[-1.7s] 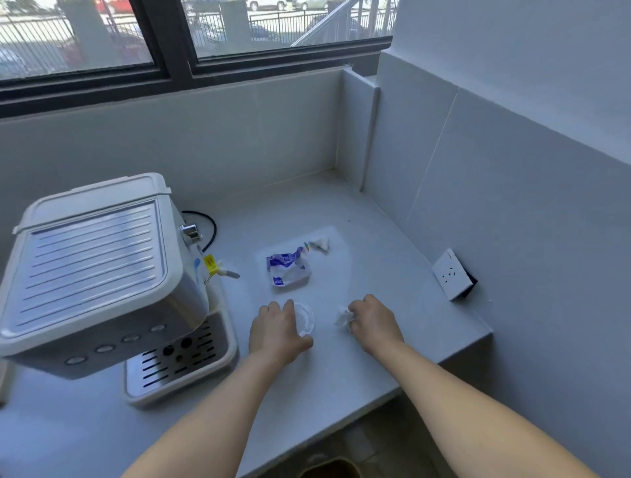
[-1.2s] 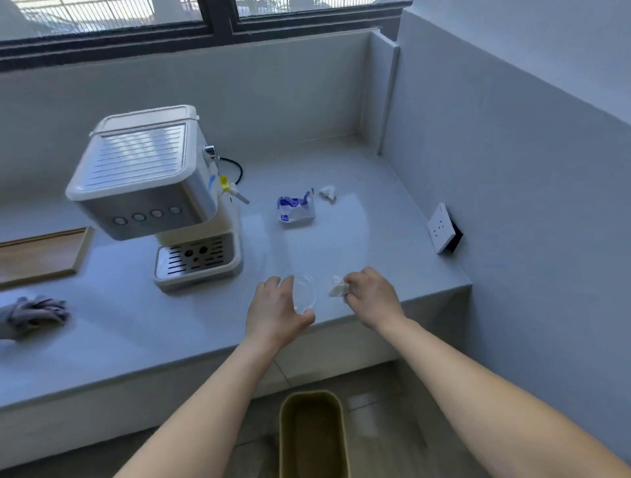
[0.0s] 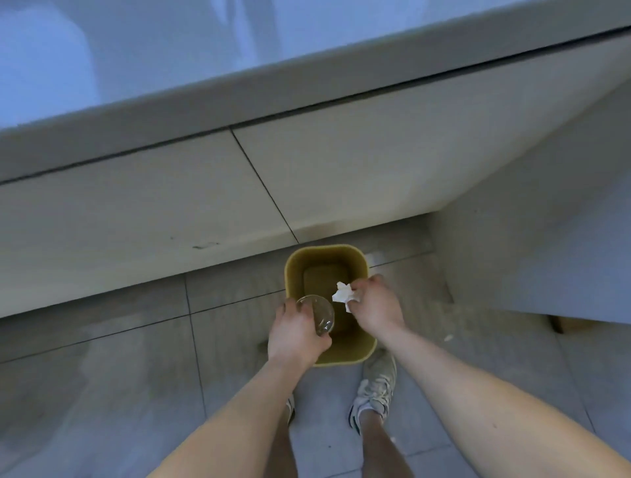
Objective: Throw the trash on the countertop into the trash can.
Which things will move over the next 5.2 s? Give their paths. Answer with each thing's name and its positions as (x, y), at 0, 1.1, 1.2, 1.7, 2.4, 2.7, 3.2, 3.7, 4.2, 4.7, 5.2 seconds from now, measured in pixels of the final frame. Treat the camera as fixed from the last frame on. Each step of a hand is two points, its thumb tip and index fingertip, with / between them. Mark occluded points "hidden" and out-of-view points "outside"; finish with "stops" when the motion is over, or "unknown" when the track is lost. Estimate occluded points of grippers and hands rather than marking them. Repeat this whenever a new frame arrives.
crumpled white tissue: (345, 295) (322, 291) stops
blue and white plastic wrapper: outside outside outside outside outside outside outside outside outside outside (219, 90)
small white paper scrap: outside outside outside outside outside outside outside outside outside outside (346, 35)
left hand: (326, 334)/(310, 307) (310, 314)/(300, 276) (308, 318)/(298, 272) (295, 298)/(266, 205) outside outside outside outside outside outside (190, 122)/(172, 108)
right hand: (352, 299)/(348, 288) (348, 286)/(347, 268) (349, 285)/(348, 262) (396, 244)/(391, 192) outside outside outside outside outside outside (363, 28)/(346, 53)

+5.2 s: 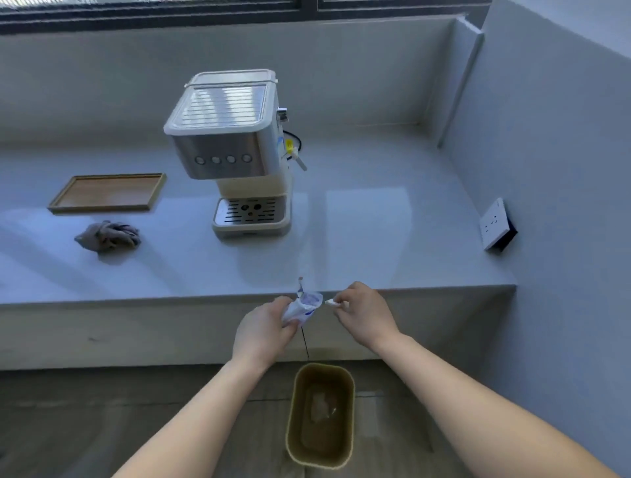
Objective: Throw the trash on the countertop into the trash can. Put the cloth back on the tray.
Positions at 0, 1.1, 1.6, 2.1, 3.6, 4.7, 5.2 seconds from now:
blue and white plastic wrapper: (302, 307) (317, 419) (319, 423) (315, 411) hidden hidden hidden
small white paper scrap: (333, 303) (332, 413) (333, 415) (325, 423) hidden hidden hidden
left hand: (296, 318)/(292, 313) (305, 422)/(306, 417) (316, 440)/(315, 421) (313, 435)/(309, 413) (248, 326)/(225, 288) (33, 253)/(17, 225) (73, 219)/(69, 197)
right hand: (337, 301)/(335, 301) (336, 410)/(333, 410) (334, 415)/(329, 410) (329, 415)/(328, 403) (285, 307)/(294, 277) (74, 239)/(96, 217) (98, 217)/(111, 200)

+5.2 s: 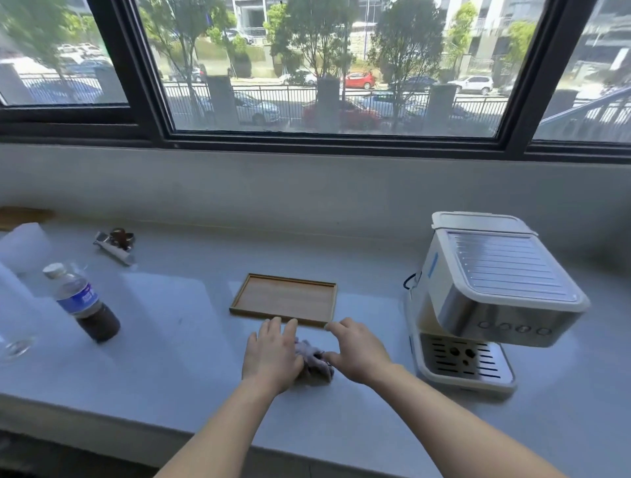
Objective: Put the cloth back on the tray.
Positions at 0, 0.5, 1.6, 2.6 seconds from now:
crumpled gray cloth: (312, 363) (295, 356) (282, 297) (283, 294)
left hand: (299, 348)/(293, 318) (293, 357)/(296, 341) (272, 287)/(274, 290) (268, 288)/(284, 275)
right hand: (324, 350)/(328, 326) (296, 361)/(297, 344) (300, 300)/(289, 294) (297, 295)/(291, 289)

